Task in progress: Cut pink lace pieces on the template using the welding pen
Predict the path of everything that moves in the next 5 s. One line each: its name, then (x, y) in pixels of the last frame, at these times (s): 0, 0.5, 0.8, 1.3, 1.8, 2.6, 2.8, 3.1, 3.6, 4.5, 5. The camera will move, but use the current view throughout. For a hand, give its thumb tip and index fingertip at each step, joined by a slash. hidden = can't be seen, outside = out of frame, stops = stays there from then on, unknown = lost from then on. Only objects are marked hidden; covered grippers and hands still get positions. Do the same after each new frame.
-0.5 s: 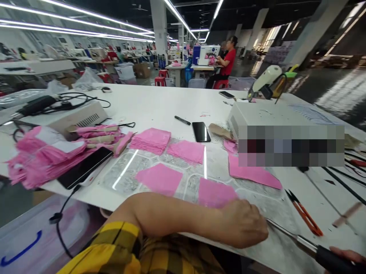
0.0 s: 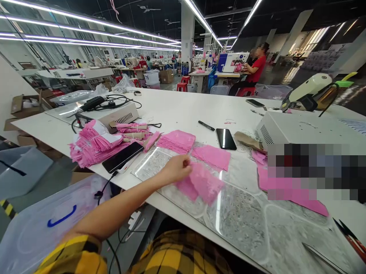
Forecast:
layered pink lace panel: (205, 183) (190, 180) (189, 179) (185, 182) (193, 149) (208, 153) (212, 153) hidden hidden hidden hidden
layered pink lace panel: (186, 188) (186, 188) (186, 188) (181, 184) (190, 151) (206, 154) (209, 155) hidden hidden hidden hidden
sheer pink lace piece: hidden hidden hidden hidden hidden hidden hidden (212, 156) (212, 160) (191, 190) (191, 190)
sheer pink lace piece: hidden hidden hidden hidden hidden hidden hidden hidden hidden (199, 153) (216, 146)
left hand: (189, 167)/(190, 168) (171, 169)/(173, 170) (169, 170)/(170, 171) (163, 177)/(167, 172) (173, 136)/(173, 135) (198, 153)/(199, 150) (203, 152)/(205, 147) (204, 150)/(204, 146) (193, 157)/(193, 157) (193, 160)/(192, 159) (199, 161)/(196, 160)

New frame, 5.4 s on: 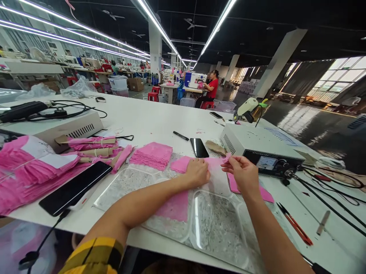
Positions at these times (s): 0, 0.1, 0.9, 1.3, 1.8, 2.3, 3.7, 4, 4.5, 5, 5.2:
sheer pink lace piece: (174, 207) (174, 207) (163, 200) (175, 193) stops
sheer pink lace piece: (217, 168) (226, 178) (222, 207) (227, 213) (230, 220) (230, 220) (230, 220) hidden hidden hidden hidden
plain pink fabric piece: hidden hidden hidden hidden hidden (250, 184) (228, 216) (230, 221) (241, 224) (220, 209) (219, 208)
plain pink fabric piece: hidden hidden hidden hidden hidden (251, 182) (228, 213) (230, 218) (241, 221) (221, 207) (219, 206)
left hand: (210, 174)/(206, 168) (210, 182)/(208, 176) (185, 227)/(195, 205) (203, 233)/(212, 213) (231, 184)/(230, 183) (238, 184)/(236, 179) (208, 211)/(208, 216) (211, 218)/(209, 221) (232, 225)/(231, 228) (258, 242)/(251, 241) (259, 247)/(251, 240)
right hand: (227, 156)/(228, 160) (239, 172)/(240, 175) (233, 236)/(224, 221) (244, 242)/(234, 226) (265, 240)/(256, 232) (268, 241)/(260, 231) (260, 233)/(261, 240) (261, 241)/(258, 242) (268, 238)/(261, 232) (270, 237)/(262, 229) (270, 236)/(262, 228)

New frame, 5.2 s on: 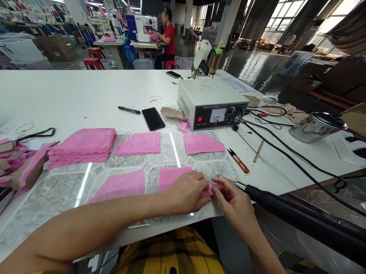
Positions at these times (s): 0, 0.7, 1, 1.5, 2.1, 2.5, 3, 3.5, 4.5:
plain pink fabric piece: (174, 179) (173, 178) (173, 178) (172, 178) (172, 178) (172, 178) (195, 189) (187, 187) (187, 187)
plain pink fabric piece: (174, 177) (174, 177) (174, 176) (174, 176) (178, 176) (178, 177) (177, 191) (102, 205) (96, 209)
left hand: (208, 198)/(203, 195) (208, 194)/(205, 196) (206, 191)/(204, 197) (204, 191)/(204, 198) (203, 189)/(205, 197) (201, 189)/(203, 197) (174, 175)/(175, 182) (100, 185)/(103, 190) (68, 227)/(81, 228)
right hand: (214, 187)/(211, 181) (213, 185)/(210, 180) (213, 186)/(210, 180) (211, 189)/(208, 180) (212, 189)/(208, 180) (213, 189)/(209, 179) (213, 196)/(209, 186) (167, 188)/(165, 184) (138, 175)/(141, 177)

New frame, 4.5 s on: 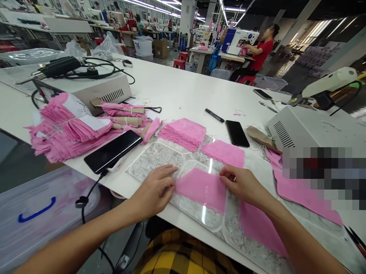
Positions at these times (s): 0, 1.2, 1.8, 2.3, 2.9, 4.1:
left hand: (171, 185)/(174, 191) (256, 222)/(281, 227) (257, 220)/(285, 229) (265, 227)/(288, 237) (265, 226)/(281, 231) (263, 224)/(278, 229)
right hand: (222, 176)/(221, 180) outside outside outside unknown

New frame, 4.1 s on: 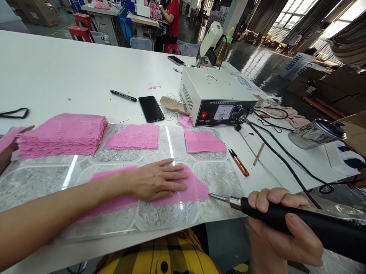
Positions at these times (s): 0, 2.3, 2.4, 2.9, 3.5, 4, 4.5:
black ultrasonic welding pen: (309, 225) (202, 216) (202, 215) (200, 217) (192, 215) (179, 215) (185, 214)
left hand: (173, 195)/(188, 189) (166, 190)/(176, 184) (166, 190)/(176, 185) (166, 189)/(176, 184) (117, 216)/(133, 201) (111, 239)/(131, 210) (110, 244)/(132, 214)
right hand: (288, 216)/(285, 204) (204, 216)/(202, 203) (204, 216)/(202, 203) (198, 216)/(196, 208) (193, 216)/(191, 201) (178, 214)/(177, 200) (179, 216)/(177, 198)

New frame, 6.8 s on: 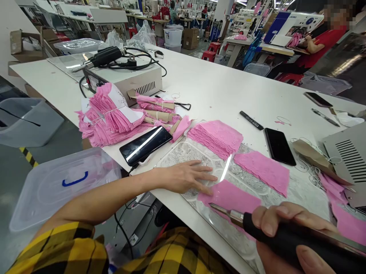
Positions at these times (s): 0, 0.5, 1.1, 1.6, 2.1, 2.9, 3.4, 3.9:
black ultrasonic welding pen: (306, 244) (291, 233) (285, 228) (292, 227) (288, 223) (349, 225) outside outside
left hand: (191, 182)/(211, 194) (193, 184)/(211, 192) (194, 184)/(210, 192) (186, 178)/(200, 187) (184, 188)/(200, 194) (198, 200)/(212, 200) (207, 200)/(225, 202) (242, 222)/(260, 215)
right hand: (303, 243)/(299, 225) (277, 226)/(278, 211) (263, 217)/(266, 209) (271, 212)/(276, 205) (262, 207)/(268, 201) (296, 197)/(309, 190) outside outside

